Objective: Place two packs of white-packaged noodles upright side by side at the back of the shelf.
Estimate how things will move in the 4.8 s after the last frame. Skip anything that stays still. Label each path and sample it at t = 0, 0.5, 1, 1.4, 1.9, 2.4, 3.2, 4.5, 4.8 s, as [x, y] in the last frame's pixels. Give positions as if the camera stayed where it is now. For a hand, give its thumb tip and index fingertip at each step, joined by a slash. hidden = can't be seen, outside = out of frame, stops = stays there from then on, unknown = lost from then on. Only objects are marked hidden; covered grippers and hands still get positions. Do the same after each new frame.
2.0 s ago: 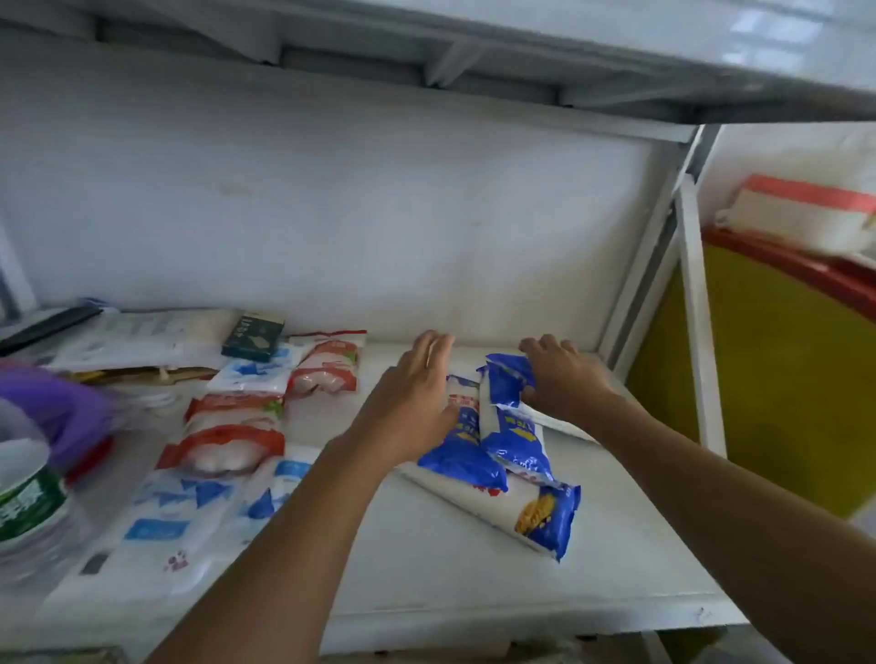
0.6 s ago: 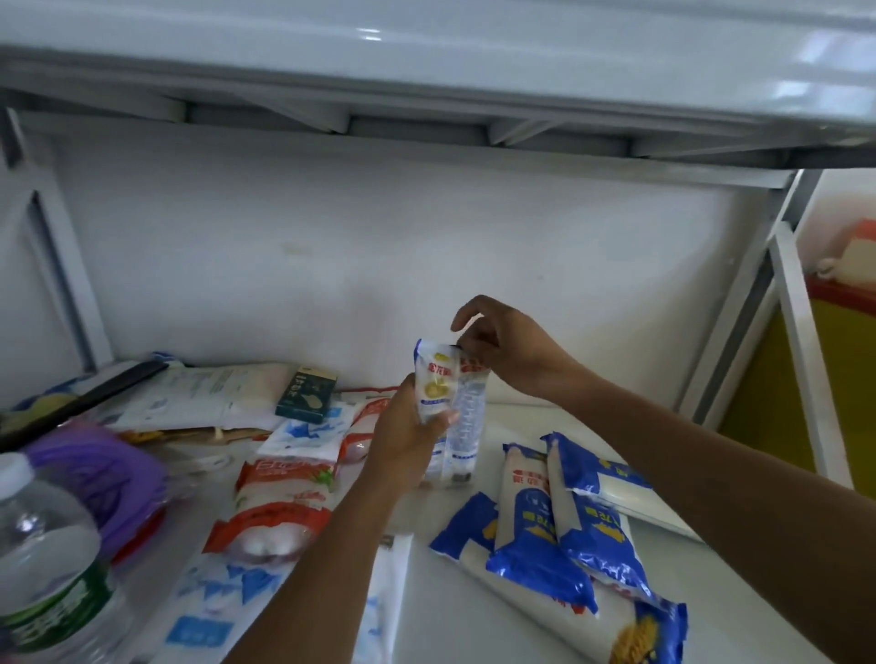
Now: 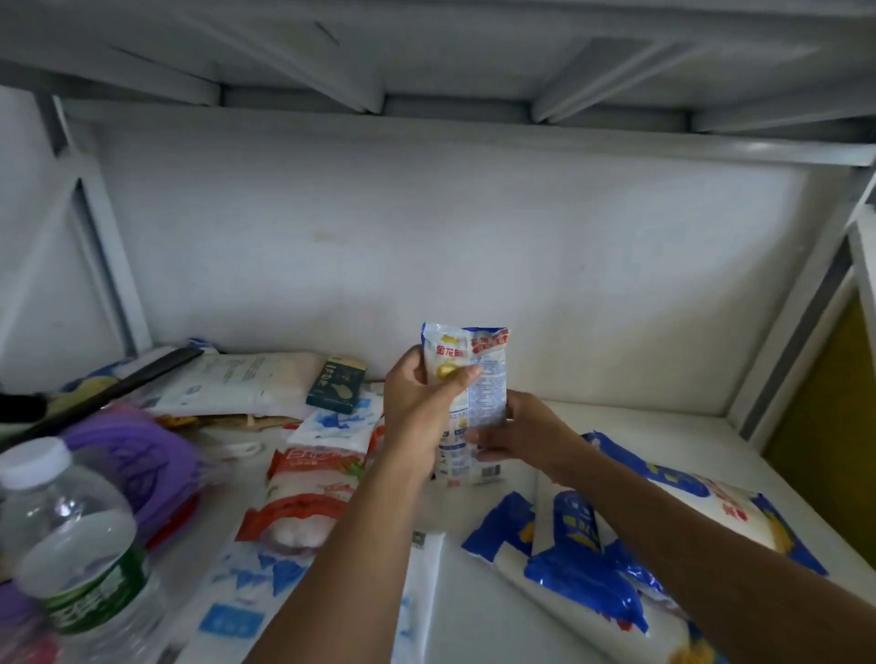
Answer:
blue and white noodle pack: [467, 404] [470, 417] [472, 419] [473, 415] [472, 416] [485, 371] [477, 340] stops
blue and white noodle pack: [705, 501] [705, 501] [705, 501] [705, 501] [705, 501] [705, 501] [705, 501] [720, 426] [681, 411]
left hand: [479, 372]/[462, 358] [482, 356]/[468, 344] [479, 355]/[469, 346] [454, 334]/[456, 342] [430, 318]/[450, 332] [399, 340]/[415, 343] [451, 356]/[463, 361] [559, 417]/[562, 395] [596, 398]/[576, 371]
right hand: [465, 436]/[466, 418] [499, 353]/[492, 335] [498, 346]/[490, 341] [516, 323]/[501, 335] [474, 410]/[470, 393] [483, 355]/[488, 360] [494, 355]/[503, 346] [687, 431]/[688, 403] [621, 393]/[622, 368]

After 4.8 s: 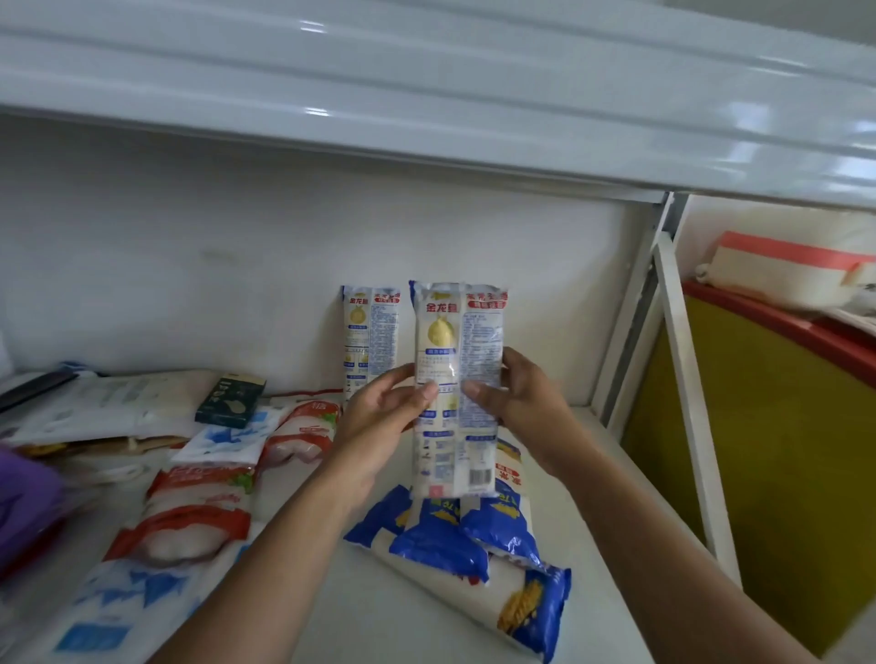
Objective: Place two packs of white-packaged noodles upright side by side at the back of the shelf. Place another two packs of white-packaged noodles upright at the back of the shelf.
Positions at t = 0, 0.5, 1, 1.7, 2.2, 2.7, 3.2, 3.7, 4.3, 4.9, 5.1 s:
blue and white noodle pack: [457, 389] [393, 387] [407, 354] [407, 349] [432, 306] stops
blue and white noodle pack: [506, 509] [506, 509] [506, 509] [506, 509] [506, 509] [492, 495] [497, 408] [463, 403] [452, 421] stops
left hand: [438, 390]/[430, 369] [392, 383]/[390, 368] [313, 383]/[317, 359] [338, 394]/[334, 371] [393, 411]/[392, 383] [447, 446]/[438, 407] [463, 445]/[460, 407] [450, 387]/[443, 368] [446, 366]/[435, 345] [429, 343]/[422, 330] [424, 339]/[422, 333]
right hand: [463, 385]/[469, 365] [416, 417]/[417, 407] [427, 379]/[429, 377] [432, 369]/[431, 358] [505, 450]/[482, 434] [488, 517]/[475, 468] [507, 404]/[505, 386] [486, 376]/[472, 370] [474, 353]/[466, 345] [485, 330]/[462, 340] [483, 331]/[462, 339]

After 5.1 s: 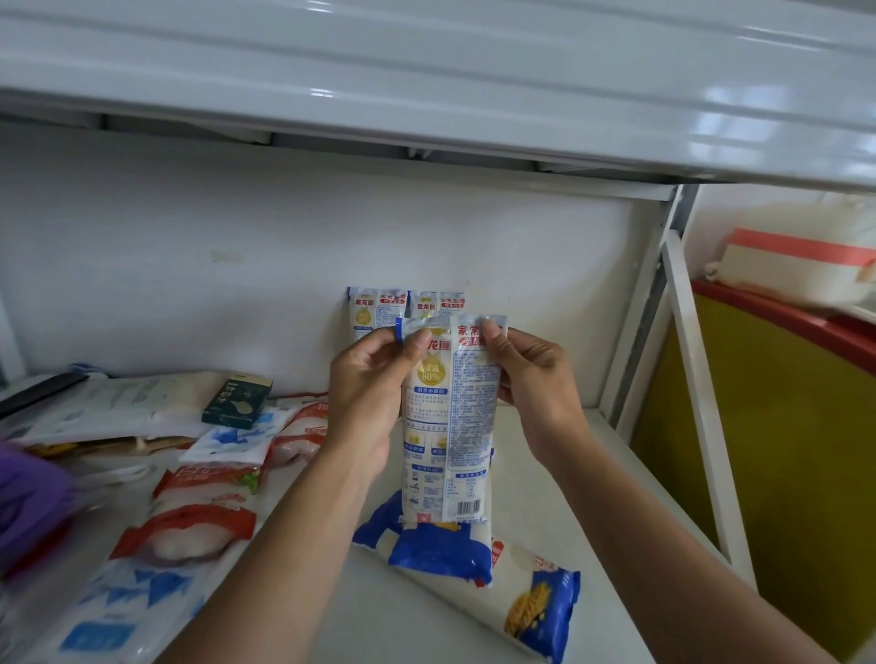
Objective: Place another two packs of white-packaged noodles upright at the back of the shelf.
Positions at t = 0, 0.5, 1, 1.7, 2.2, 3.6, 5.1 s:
blue and white noodle pack: [450, 418] [444, 418] [494, 376] [485, 359] [487, 356] [500, 352] [500, 352]
blue and white noodle pack: [443, 545] [443, 545] [443, 545] [443, 545] [443, 545] [463, 428] [540, 362]
left hand: [428, 336]/[426, 330] [405, 330]/[407, 320] [403, 336]/[398, 314] [391, 352]/[388, 335] [409, 377]/[403, 360] [440, 435]/[432, 410] [465, 434]/[453, 405]
right hand: [488, 328]/[467, 336] [445, 422]/[446, 409] [496, 377]/[497, 374] [486, 359]/[485, 364] [483, 353]/[490, 346] [473, 428]/[465, 416] [536, 368]/[535, 370]

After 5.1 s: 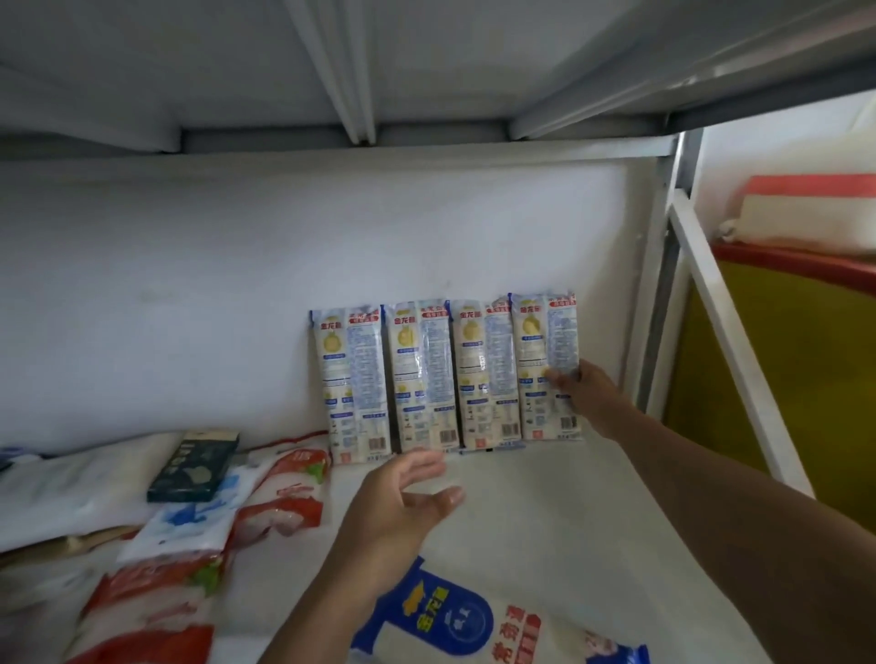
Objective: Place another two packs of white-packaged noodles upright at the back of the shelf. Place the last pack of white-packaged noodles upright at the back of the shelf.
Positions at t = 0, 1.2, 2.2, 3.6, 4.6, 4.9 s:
blue and white noodle pack: [500, 633] [479, 655] [464, 530] [617, 371] [610, 362] [610, 362]
left hand: [468, 482]/[448, 442] [427, 506]/[401, 466] [457, 529]/[437, 489] [467, 450]/[452, 416] [379, 478]/[356, 429] [299, 517]/[281, 468]
right hand: [543, 373]/[543, 375] outside/[460, 609] [510, 509]/[478, 510] [622, 373]/[625, 366] [574, 385]/[602, 342] [469, 438]/[507, 372]

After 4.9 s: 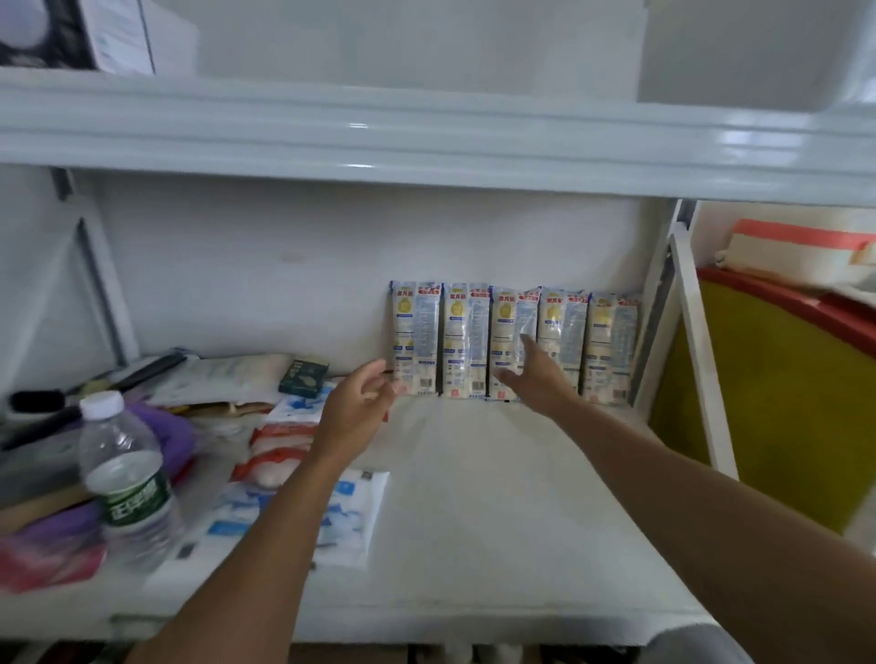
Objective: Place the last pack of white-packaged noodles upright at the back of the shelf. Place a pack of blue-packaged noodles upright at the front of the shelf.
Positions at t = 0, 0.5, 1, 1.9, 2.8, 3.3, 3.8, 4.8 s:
blue and white noodle pack: [415, 338] [415, 338] [415, 337] [424, 392] [422, 406] [438, 411] stops
left hand: [402, 383]/[389, 362] [386, 373]/[374, 373] [376, 366]/[379, 364] [440, 380]/[427, 364] [416, 367]/[416, 377] [425, 343]/[422, 350] [418, 339]/[418, 354] [412, 337]/[415, 327]
right hand: [496, 368]/[526, 333] [412, 355]/[428, 337] [423, 340]/[429, 334] [430, 408]/[427, 394] [450, 373]/[459, 348] [455, 360]/[457, 357] [477, 343]/[469, 343] [482, 337]/[472, 343]

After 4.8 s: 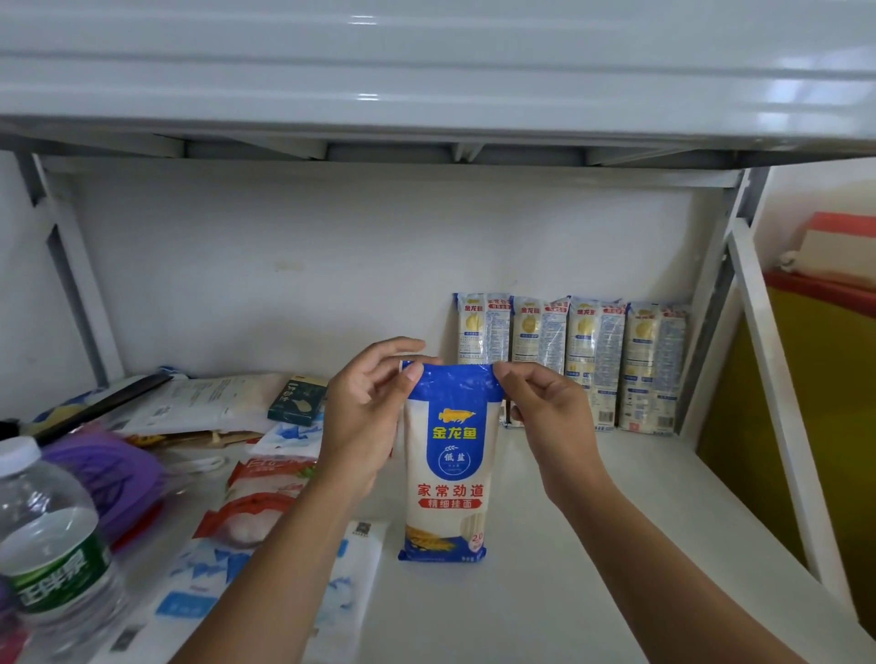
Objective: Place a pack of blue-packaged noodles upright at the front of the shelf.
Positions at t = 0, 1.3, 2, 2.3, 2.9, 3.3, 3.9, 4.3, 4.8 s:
blue and white noodle pack: [450, 463] [447, 464] [446, 468] [445, 468] [441, 462] [438, 449] [421, 362] stops
left hand: [415, 363]/[419, 350] [417, 367]/[414, 360] [411, 373]/[415, 379] [410, 371]/[404, 377] [397, 369]/[383, 366] [380, 360]/[372, 348] [353, 391]/[351, 361] [369, 400]/[362, 364] [373, 400]/[362, 363]
right hand: [504, 362]/[492, 369] [490, 370]/[484, 356] [476, 376]/[471, 370] [474, 373]/[472, 376] [446, 443]/[451, 424] [442, 462]/[446, 446] [424, 373]/[428, 371] [429, 367]/[428, 365] [426, 377]/[435, 369]

